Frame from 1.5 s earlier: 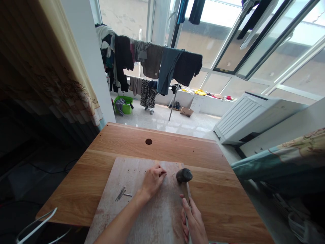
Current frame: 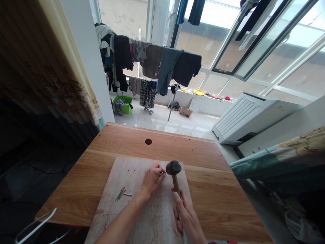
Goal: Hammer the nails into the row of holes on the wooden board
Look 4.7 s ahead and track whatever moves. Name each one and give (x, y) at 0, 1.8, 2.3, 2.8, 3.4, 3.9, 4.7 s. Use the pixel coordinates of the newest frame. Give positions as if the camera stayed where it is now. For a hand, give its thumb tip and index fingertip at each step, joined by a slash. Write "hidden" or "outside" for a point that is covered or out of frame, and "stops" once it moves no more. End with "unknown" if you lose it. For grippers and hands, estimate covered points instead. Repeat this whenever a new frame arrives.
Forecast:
black-headed hammer with wooden handle: (175, 179) (176, 181) (173, 181) (179, 182) (187, 183) stops
small metal nail: (128, 195) (128, 195) (128, 195) (128, 195) (128, 195) (129, 195) (157, 169)
left hand: (165, 173)/(167, 176) (165, 173)/(167, 176) (163, 174)/(166, 177) (164, 173)/(167, 177) (163, 175)/(165, 171) (122, 196)/(128, 196) (158, 170)/(160, 170)

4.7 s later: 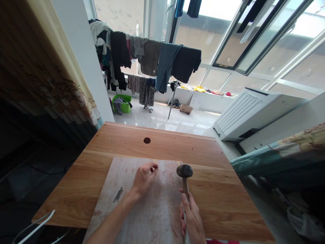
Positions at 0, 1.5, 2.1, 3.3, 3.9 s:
black-headed hammer with wooden handle: (185, 182) (182, 181) (166, 178) (171, 179) (174, 180)
right hand: (184, 193)/(179, 190) (181, 195)/(176, 190) (165, 192)/(162, 189) (170, 194)/(166, 189) (170, 193)/(165, 188)

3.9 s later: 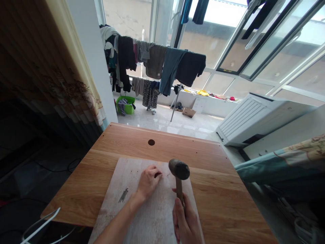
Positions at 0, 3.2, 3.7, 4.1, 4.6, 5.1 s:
black-headed hammer with wooden handle: (179, 182) hidden hidden hidden (166, 181) (163, 181)
left hand: (161, 174)/(163, 176) (155, 171)/(156, 172) (154, 173)/(156, 170) (154, 173)/(156, 175) stops

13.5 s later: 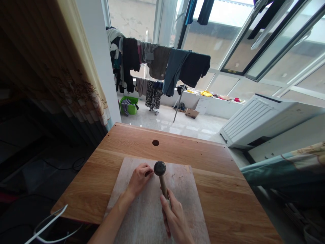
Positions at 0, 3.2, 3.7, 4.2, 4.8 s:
left hand: (153, 172)/(155, 175) (147, 171)/(150, 170) (147, 172)/(149, 172) (148, 172)/(150, 174) (147, 172)/(149, 176)

